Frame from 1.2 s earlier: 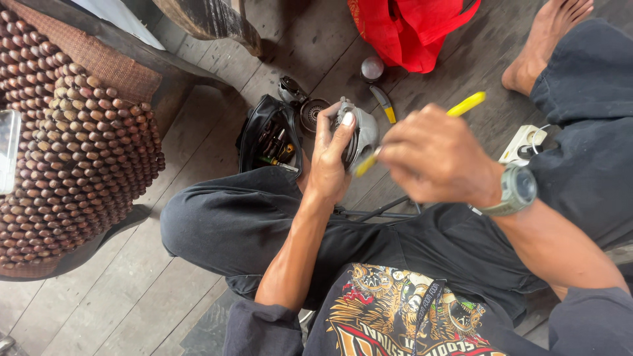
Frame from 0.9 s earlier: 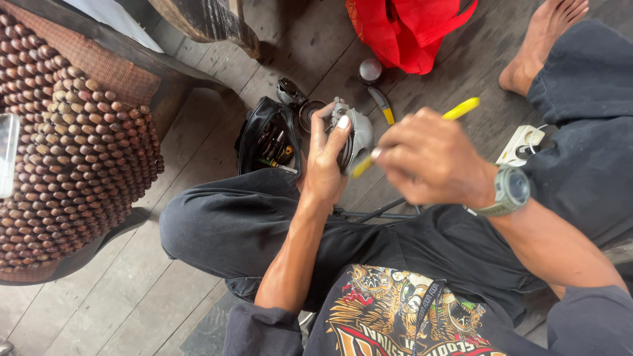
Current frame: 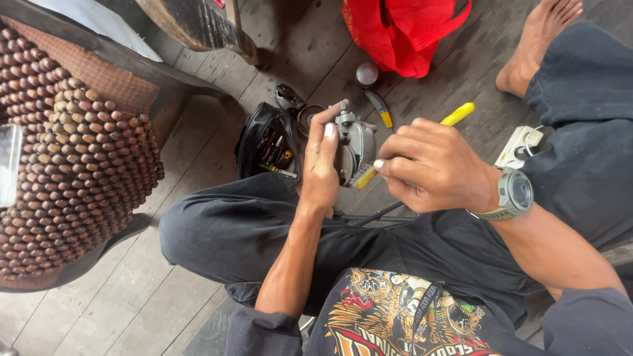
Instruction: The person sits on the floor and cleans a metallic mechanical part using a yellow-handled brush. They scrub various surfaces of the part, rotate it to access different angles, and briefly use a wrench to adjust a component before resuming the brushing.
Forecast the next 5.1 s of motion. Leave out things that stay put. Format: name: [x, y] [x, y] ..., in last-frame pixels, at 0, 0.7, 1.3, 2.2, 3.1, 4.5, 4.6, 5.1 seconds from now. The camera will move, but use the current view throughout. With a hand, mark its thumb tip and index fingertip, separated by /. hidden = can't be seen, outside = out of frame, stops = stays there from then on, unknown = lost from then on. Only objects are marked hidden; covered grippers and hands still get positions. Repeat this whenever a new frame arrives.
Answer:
grey metal mechanical part: [354, 144] [353, 142] [369, 137] [366, 137] [372, 137] [374, 135] [372, 137] [363, 130]
yellow-handled brush: [415, 144] [390, 133] [409, 118] [404, 123] [409, 120] [415, 116] [412, 119] [424, 105]
left hand: [334, 129]/[347, 104] [357, 150]/[329, 125] [394, 158]/[349, 124] [393, 149]/[349, 136] [400, 158]/[351, 134] [397, 161]/[353, 119] [401, 164]/[347, 114] [382, 151]/[356, 109]
right hand: [382, 165]/[387, 173] [370, 141]/[370, 127] [390, 116]/[387, 106] [391, 123]/[383, 114] [393, 120]/[386, 112] [400, 112]/[386, 93] [396, 118]/[387, 94] [410, 108]/[394, 89]

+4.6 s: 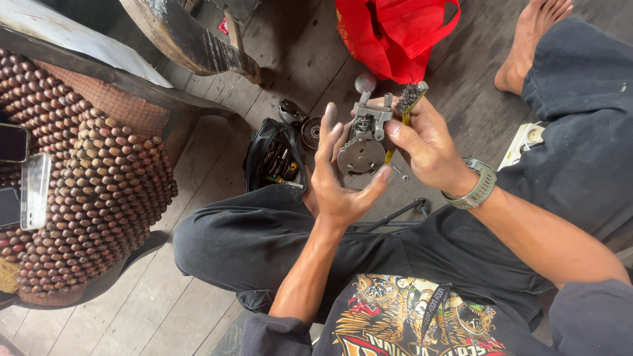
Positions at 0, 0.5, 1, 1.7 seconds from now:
grey metal mechanical part: [364, 141] [356, 137] [362, 145] [333, 138]
yellow-handled brush: [401, 123] [411, 109] [412, 104] [404, 98]
left hand: [393, 165]/[338, 122] [376, 155]/[349, 117] [376, 161]/[355, 127] [346, 147]/[312, 114]
right hand: [385, 123]/[375, 101] [398, 113]/[383, 96] [391, 111]/[391, 109] [390, 101]/[384, 99]

